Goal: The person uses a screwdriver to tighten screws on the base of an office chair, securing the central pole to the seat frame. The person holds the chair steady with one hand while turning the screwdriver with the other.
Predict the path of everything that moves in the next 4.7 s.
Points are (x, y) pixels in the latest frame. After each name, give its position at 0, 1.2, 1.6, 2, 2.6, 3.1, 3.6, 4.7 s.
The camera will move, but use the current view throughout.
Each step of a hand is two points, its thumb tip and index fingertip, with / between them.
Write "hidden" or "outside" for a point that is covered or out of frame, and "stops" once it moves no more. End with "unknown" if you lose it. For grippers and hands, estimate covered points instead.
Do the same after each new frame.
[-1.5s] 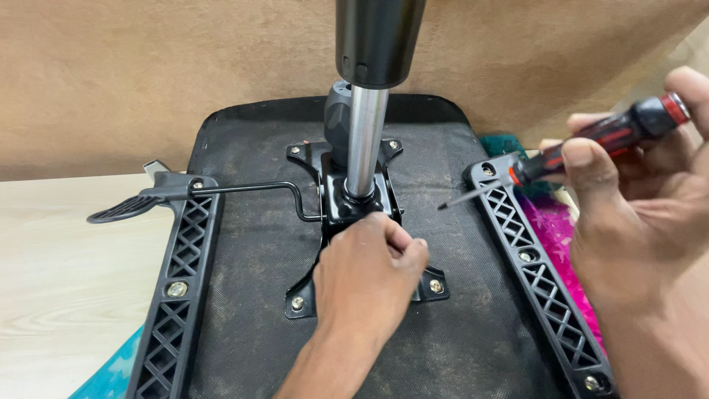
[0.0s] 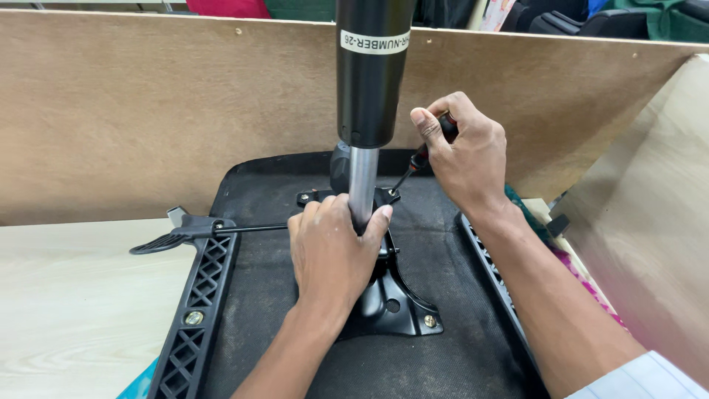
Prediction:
black and red screwdriver: (422, 154) (413, 157) (418, 160) (412, 164) (423, 169) (417, 164) (419, 155) (421, 156)
left hand: (388, 213)/(359, 226) (384, 191)/(376, 204) (383, 191)/(373, 220) (384, 189)/(368, 227) (385, 189)/(374, 221) (384, 186)/(370, 220) (385, 189)/(373, 220) (387, 192)/(373, 209)
right hand: (416, 113)/(430, 121) (412, 130)/(425, 132) (414, 144)/(449, 159) (420, 168)/(410, 162) (429, 173)/(434, 169) (415, 136)/(426, 141) (449, 75)/(461, 115) (417, 134)/(445, 121)

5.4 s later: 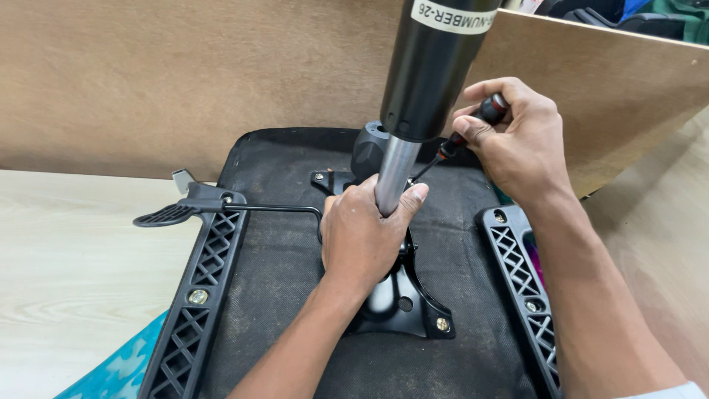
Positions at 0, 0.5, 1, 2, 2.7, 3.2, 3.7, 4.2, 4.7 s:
black and red screwdriver: (458, 140) (477, 155) (455, 157) (539, 230) (355, 292) (355, 290) (338, 299) (334, 289) (313, 274)
left hand: (425, 186)/(402, 209) (425, 184)/(398, 218) (423, 181)/(404, 209) (296, 285)/(300, 275) (290, 315)/(310, 299) (294, 320)/(313, 307) (296, 318)/(313, 307) (299, 332)/(304, 299) (307, 309)/(293, 291)
right hand: (463, 119)/(470, 97) (492, 132)/(502, 147) (463, 155)/(463, 146) (528, 238)/(577, 198) (343, 311)/(376, 250) (345, 308)/(379, 245) (326, 323)/(351, 238) (295, 301)/(308, 280) (239, 311)/(259, 354)

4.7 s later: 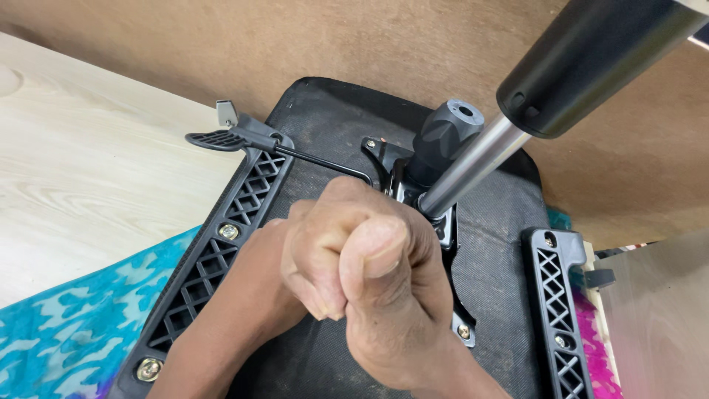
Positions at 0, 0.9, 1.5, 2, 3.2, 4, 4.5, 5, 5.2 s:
black and red screwdriver: (406, 235) (363, 208) (389, 214) (400, 213) (396, 208) (393, 205) (389, 214) (390, 220) (390, 214)
left hand: (343, 269)/(331, 247) (375, 289)/(360, 227) (385, 281)/(368, 198) (397, 265)/(376, 233) (390, 271)/(366, 219) (373, 261)/(374, 221) (374, 276)/(379, 218) (368, 285)/(365, 214) (368, 269)/(366, 196)
right hand: (389, 248)/(336, 299) (340, 238)/(383, 167) (372, 239)/(419, 151) (362, 228)/(420, 149) (379, 226)/(426, 160) (417, 202)/(439, 146) (408, 220)/(426, 148) (367, 232)/(412, 153) (388, 228)/(419, 142)

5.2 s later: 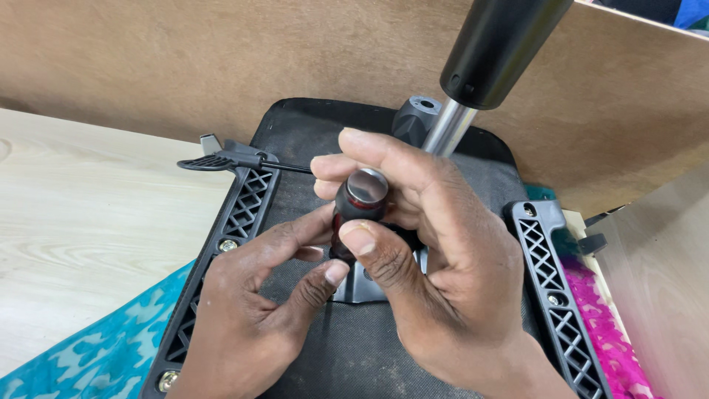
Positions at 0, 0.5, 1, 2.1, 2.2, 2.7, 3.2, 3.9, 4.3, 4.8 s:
black and red screwdriver: (354, 213) (347, 211) (354, 215) (362, 214) (368, 212) (374, 224) (367, 222) (364, 208) (375, 221) (371, 232)
left hand: (350, 268)/(338, 202) (356, 280)/(353, 218) (364, 279)/(347, 213) (374, 281)/(354, 215) (371, 273)/(359, 212) (376, 281)/(359, 221) (372, 269)/(341, 222) (361, 273)/(351, 222) (373, 277)/(354, 237) (371, 274)/(338, 241)
right hand: (341, 222)/(361, 145) (345, 226)/(368, 149) (342, 226)/(367, 166) (348, 224)/(379, 162) (374, 220)/(395, 160) (362, 230)/(387, 168) (341, 239)/(386, 172) (365, 219)/(382, 157) (340, 233)/(380, 165) (330, 246)/(371, 181)

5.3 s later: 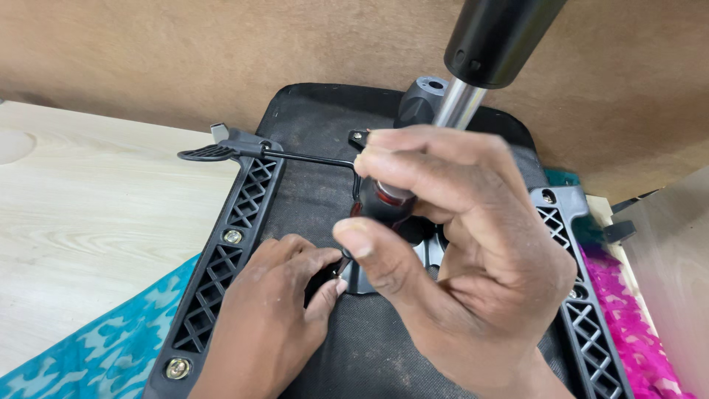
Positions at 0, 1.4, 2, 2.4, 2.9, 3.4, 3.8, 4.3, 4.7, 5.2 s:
black and red screwdriver: (377, 206) (356, 201) (349, 200) (350, 208) (359, 200) (350, 198) (346, 207) (343, 215) (344, 197) (354, 192)
left hand: (339, 286)/(335, 250) (352, 287)/(327, 270) (340, 278)/(329, 262) (339, 284)/(338, 261) (338, 291)/(327, 272) (342, 282)/(332, 267) (347, 286)/(337, 266) (338, 279)/(328, 268) (344, 287)/(337, 261) (351, 281)/(335, 272)
right hand: (349, 221)/(381, 153) (368, 195)/(385, 134) (364, 216)/(377, 151) (335, 215)/(361, 154) (347, 205)/(381, 155) (341, 209)/(374, 147) (318, 212)/(356, 157) (309, 227)/(345, 171) (307, 215)/(346, 145) (335, 202)/(363, 152)

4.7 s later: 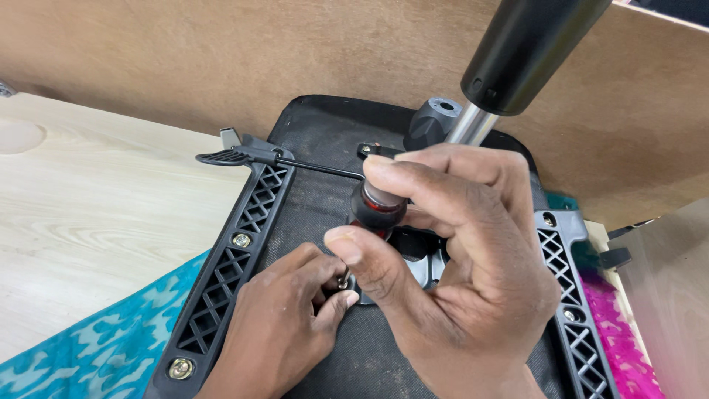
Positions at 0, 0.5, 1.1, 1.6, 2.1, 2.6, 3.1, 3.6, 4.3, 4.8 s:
black and red screwdriver: (374, 213) (383, 209) (389, 210) (393, 210) (399, 207) (407, 207) (393, 213) (388, 217) (383, 213) (383, 213)
left hand: (352, 298)/(346, 272) (360, 293)/(344, 283) (357, 293)/(337, 290) (358, 298)/(334, 286) (355, 297)/(352, 285) (362, 299)/(332, 296) (355, 296)/(341, 283) (351, 293)/(350, 275) (335, 296)/(347, 277) (343, 301)/(342, 284)
right hand: (337, 227)/(381, 164) (364, 217)/(395, 171) (364, 212)/(399, 162) (376, 217)/(417, 157) (401, 203)/(434, 150) (388, 215)/(429, 167) (389, 212)/(419, 164) (412, 217)/(433, 161) (378, 222)/(411, 153) (386, 211)/(415, 153)

